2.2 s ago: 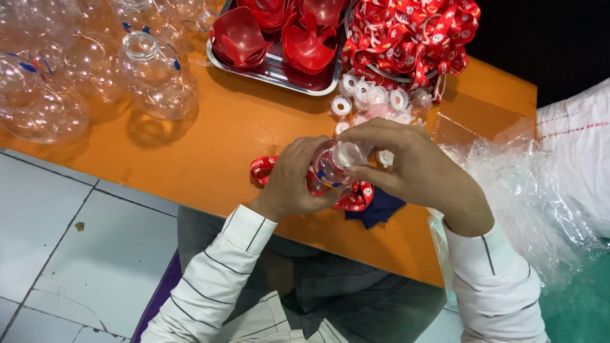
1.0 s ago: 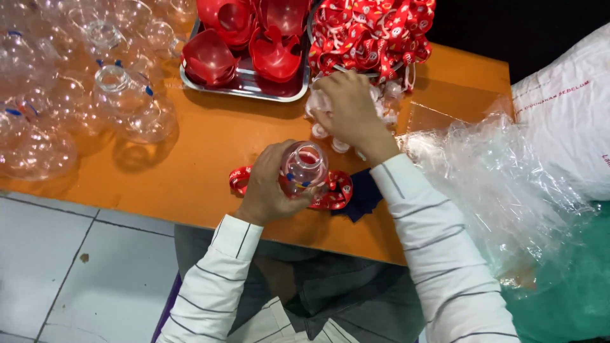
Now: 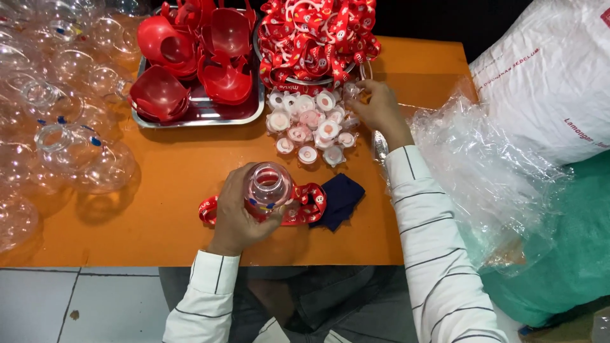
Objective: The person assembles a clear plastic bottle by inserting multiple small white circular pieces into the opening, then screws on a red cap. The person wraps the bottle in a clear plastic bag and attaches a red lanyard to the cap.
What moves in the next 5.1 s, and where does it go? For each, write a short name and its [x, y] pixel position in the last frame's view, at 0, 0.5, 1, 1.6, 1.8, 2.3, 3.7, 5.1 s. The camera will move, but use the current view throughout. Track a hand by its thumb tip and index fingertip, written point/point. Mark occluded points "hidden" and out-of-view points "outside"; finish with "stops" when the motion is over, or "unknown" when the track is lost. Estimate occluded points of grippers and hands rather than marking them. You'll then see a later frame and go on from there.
clear pinkish cap: [354, 92] [344, 94] [284, 163] [356, 95] [352, 99] [345, 100] stops
translucent crown cap: hidden hidden hidden hidden hidden [351, 89] [257, 180] [271, 173]
right hand: [351, 104]/[356, 87] [347, 107]/[353, 95] [292, 172]/[295, 164] [358, 100]/[364, 92] [353, 94]/[357, 101] [360, 86]/[359, 83] [268, 194]/[228, 162] [266, 179]/[289, 178]

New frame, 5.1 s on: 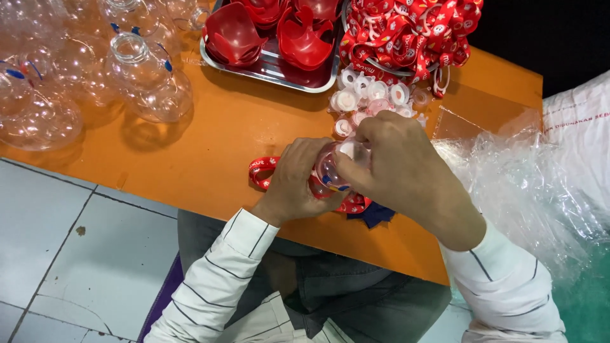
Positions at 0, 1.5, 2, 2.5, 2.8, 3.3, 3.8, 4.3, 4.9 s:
translucent crown cap: [352, 152] [349, 160] [350, 158] [349, 163] [356, 157] [350, 165] [354, 161] [365, 161] [358, 157]
right hand: [346, 157]/[369, 163] [341, 140]/[364, 116] [339, 169]/[348, 151] [352, 177]/[335, 138] [336, 172]/[350, 158] [349, 170]/[342, 110] [337, 179]/[345, 134] [353, 182]/[341, 118] [327, 157]/[367, 152]

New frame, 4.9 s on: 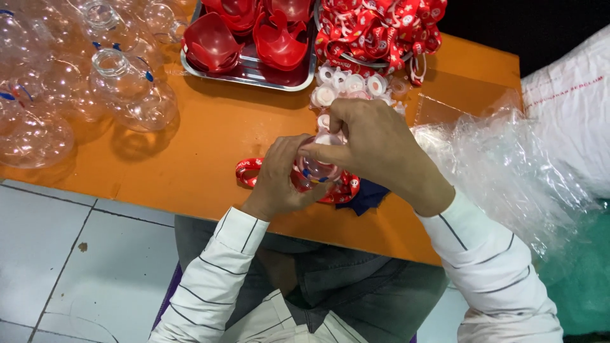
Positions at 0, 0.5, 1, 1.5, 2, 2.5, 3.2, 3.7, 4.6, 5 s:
translucent crown cap: [328, 143] [377, 79] [347, 136] [348, 148] [348, 148] [348, 148] hidden hidden hidden hidden
white crown cap: [376, 85] [376, 85] [376, 85] [376, 85] [367, 82] [378, 71] [340, 122] [318, 149] stops
right hand: [305, 149]/[342, 141] [356, 102]/[372, 68] [347, 144]/[344, 129] [381, 104]/[385, 92] [360, 81]/[363, 78] [377, 74]/[370, 51] [325, 134]/[336, 98] [325, 171]/[304, 134] [321, 156]/[303, 118] [309, 151]/[320, 90]

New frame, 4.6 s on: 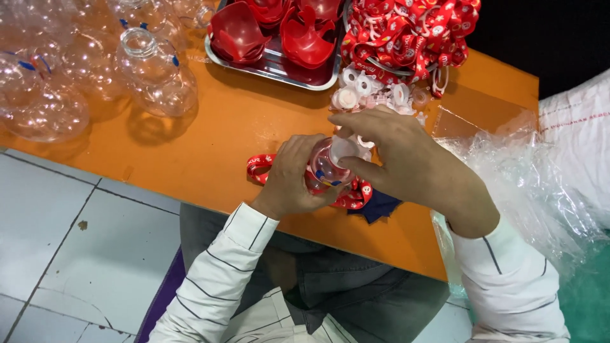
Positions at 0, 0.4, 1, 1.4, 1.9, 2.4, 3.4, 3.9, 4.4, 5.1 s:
clear plastic snowman bottle: [329, 166] [328, 168] [333, 167] [335, 168] [330, 167] [330, 175] [370, 177] [429, 164] [399, 176] [363, 202]
red printed lanyard: [259, 169] [259, 169] [259, 169] [259, 169] [262, 173] [268, 172] [301, 174] [300, 180] [313, 193] [303, 193]
white crown cap: [345, 152] [347, 148] [351, 152] [353, 154] [332, 136] [325, 142] [395, 136] [492, 127] [450, 135] [382, 153]
left hand: [348, 187]/[331, 140] [347, 188]/[330, 142] [349, 189]/[335, 143] [349, 190]/[336, 143] [347, 184]/[333, 141] [335, 193]/[329, 149] [342, 210]/[340, 138] [283, 176]/[300, 161] [294, 187]/[292, 157] [350, 263]/[344, 159]
right hand: [344, 160]/[332, 119] [334, 154]/[351, 93] [344, 161]/[346, 119] [340, 171]/[346, 110] [338, 209]/[366, 146] [334, 232]/[365, 155] [345, 215]/[367, 157] [389, 193]/[430, 142] [361, 216]/[390, 161] [347, 238]/[366, 168]

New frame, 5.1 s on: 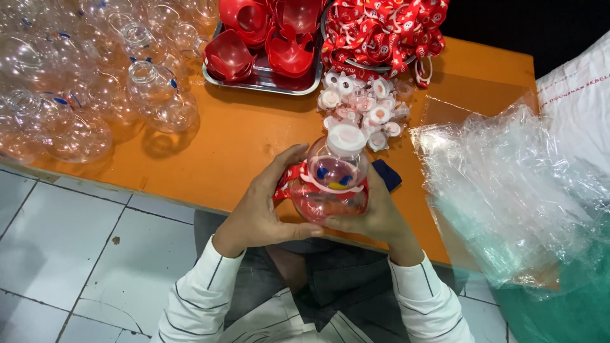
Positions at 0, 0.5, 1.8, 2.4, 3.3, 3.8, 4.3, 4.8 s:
clear plastic snowman bottle: [332, 183] [319, 175] [303, 137] [308, 136] stops
red printed lanyard: [286, 185] [275, 197] [300, 197] [308, 195] stops
white crown cap: [346, 139] [318, 130] hidden hidden [308, 165] stops
clear plastic bag: hidden hidden hidden hidden [510, 208] [531, 223] [507, 140] [453, 159]
left hand: [324, 239]/[309, 146] [311, 204]/[292, 153] [262, 144]/[270, 130] [249, 156]/[246, 133] [481, 216]/[484, 205] [492, 229]/[501, 216] unknown
right hand: [328, 221]/[337, 156] [354, 173]/[335, 133] [324, 165]/[330, 140] [346, 172]/[351, 156] [543, 212]/[548, 204] [587, 215]/[588, 210] [519, 217]/[514, 211] [479, 227]/[488, 227]

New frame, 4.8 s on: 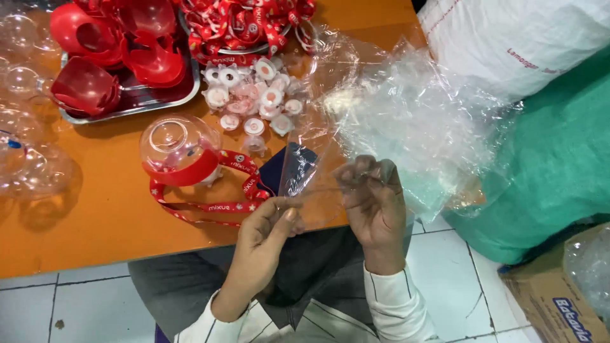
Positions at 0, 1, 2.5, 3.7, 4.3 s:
clear plastic snowman bottle: [181, 151] [181, 151] [181, 151] [175, 165] [171, 158]
clear plastic bag: [329, 124] [350, 236] [197, 63] [147, 78] [109, 96]
left hand: [292, 212]/[300, 202] [251, 197]/[241, 169] [132, 151]/[127, 136] [151, 158]/[148, 146] [171, 188]/[104, 140]
right hand: [371, 183]/[376, 181] [301, 212]/[300, 209] [196, 130]/[200, 127] [170, 198]/[186, 102] [172, 205]/[174, 109]

